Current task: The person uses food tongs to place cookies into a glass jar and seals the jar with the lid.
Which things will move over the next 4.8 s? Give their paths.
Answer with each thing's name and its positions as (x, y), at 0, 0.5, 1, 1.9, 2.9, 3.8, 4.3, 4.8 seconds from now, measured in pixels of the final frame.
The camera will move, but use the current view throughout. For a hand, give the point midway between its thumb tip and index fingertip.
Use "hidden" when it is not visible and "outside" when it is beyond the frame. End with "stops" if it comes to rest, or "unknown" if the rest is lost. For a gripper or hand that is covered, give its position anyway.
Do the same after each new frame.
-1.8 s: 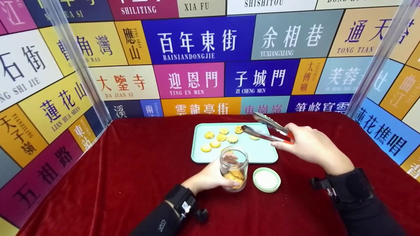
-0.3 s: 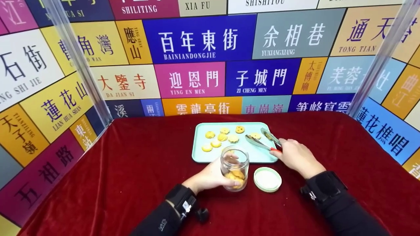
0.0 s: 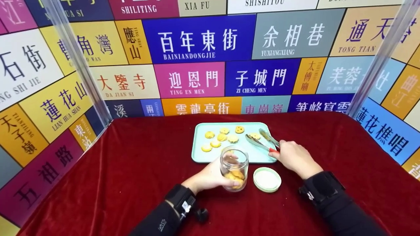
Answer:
metal tongs with red handles: (266, 143) (266, 142) (271, 142) (272, 129) (260, 131) (253, 148) stops
small yellow cookie: (255, 136) (255, 136) (259, 136) (255, 124) (236, 124) (231, 150) stops
right hand: (278, 150) (279, 149) (283, 147) (285, 134) (278, 134) (273, 146) stops

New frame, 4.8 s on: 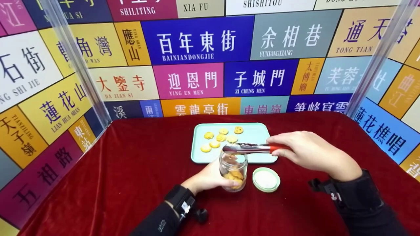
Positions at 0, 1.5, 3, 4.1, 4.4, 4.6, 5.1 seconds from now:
metal tongs with red handles: (253, 148) (270, 129) (243, 140) (253, 145) (258, 146) stops
pale scalloped cookie: (232, 139) (232, 139) (232, 139) (243, 140) (248, 140) (249, 141) (247, 137)
right hand: (273, 146) (283, 135) (253, 140) (264, 148) (268, 151) (270, 152) (272, 150)

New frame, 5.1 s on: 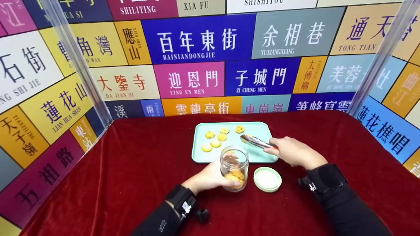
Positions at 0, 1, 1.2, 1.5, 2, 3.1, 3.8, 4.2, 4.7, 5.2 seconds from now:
metal tongs with red handles: (261, 144) (263, 134) (260, 136) (255, 143) (251, 150) (251, 149) (254, 142) (266, 126) (265, 126) (255, 132)
pale scalloped cookie: (248, 136) (247, 124) (243, 127) (236, 136) (232, 144) (233, 145) hidden hidden hidden hidden
right hand: (273, 149) (276, 140) (276, 142) (272, 149) (267, 155) (267, 155) (265, 146) (276, 133) (276, 133) (264, 137)

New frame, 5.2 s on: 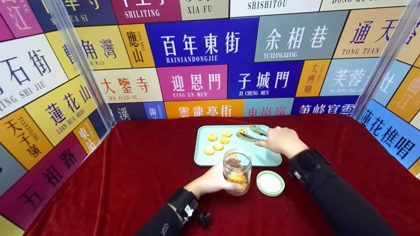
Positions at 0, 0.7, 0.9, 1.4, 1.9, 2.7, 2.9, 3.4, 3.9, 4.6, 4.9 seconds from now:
metal tongs with red handles: (257, 136) (252, 134) (251, 135) (258, 136) (259, 136) (262, 131) (263, 133) (266, 135) (266, 134) (253, 152) (253, 152)
golden cookie with dark spots: (242, 132) (242, 132) (243, 132) (249, 131) (249, 131) (249, 122) (250, 125) (252, 126) (251, 125) (233, 145) (233, 146)
right hand: (267, 140) (261, 140) (260, 137) (264, 138) (265, 137) (269, 136) (271, 139) (275, 142) (280, 142) (269, 158) (268, 158)

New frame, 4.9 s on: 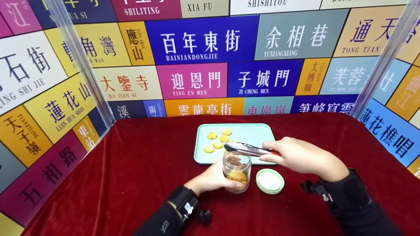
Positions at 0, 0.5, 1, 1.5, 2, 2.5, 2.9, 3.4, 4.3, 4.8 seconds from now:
metal tongs with red handles: (253, 150) (253, 151) (254, 149) (261, 131) (268, 136) (253, 133) (241, 136) (236, 137) (236, 138) (243, 142)
golden cookie with dark spots: (233, 144) (235, 159) (241, 175) stops
right hand: (268, 156) (268, 157) (269, 155) (272, 138) (277, 142) (263, 140) (250, 139) (245, 139) (245, 142) (250, 142)

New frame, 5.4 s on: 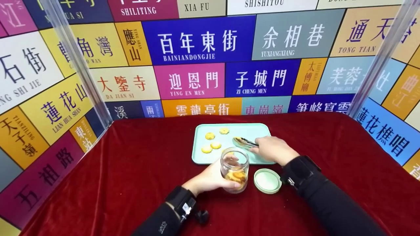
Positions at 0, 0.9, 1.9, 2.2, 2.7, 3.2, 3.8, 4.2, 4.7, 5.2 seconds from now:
metal tongs with red handles: (250, 144) (263, 129) (257, 137) (255, 148) (255, 150) (254, 150) (253, 146) (255, 141) (260, 137) (265, 142)
round yellow cookie: (239, 140) (249, 119) (237, 129) (235, 142) (234, 145) (232, 165) stops
right hand: (258, 147) (273, 136) (272, 144) (268, 152) (267, 155) (267, 154) (266, 153) (269, 148) (272, 144) (277, 148)

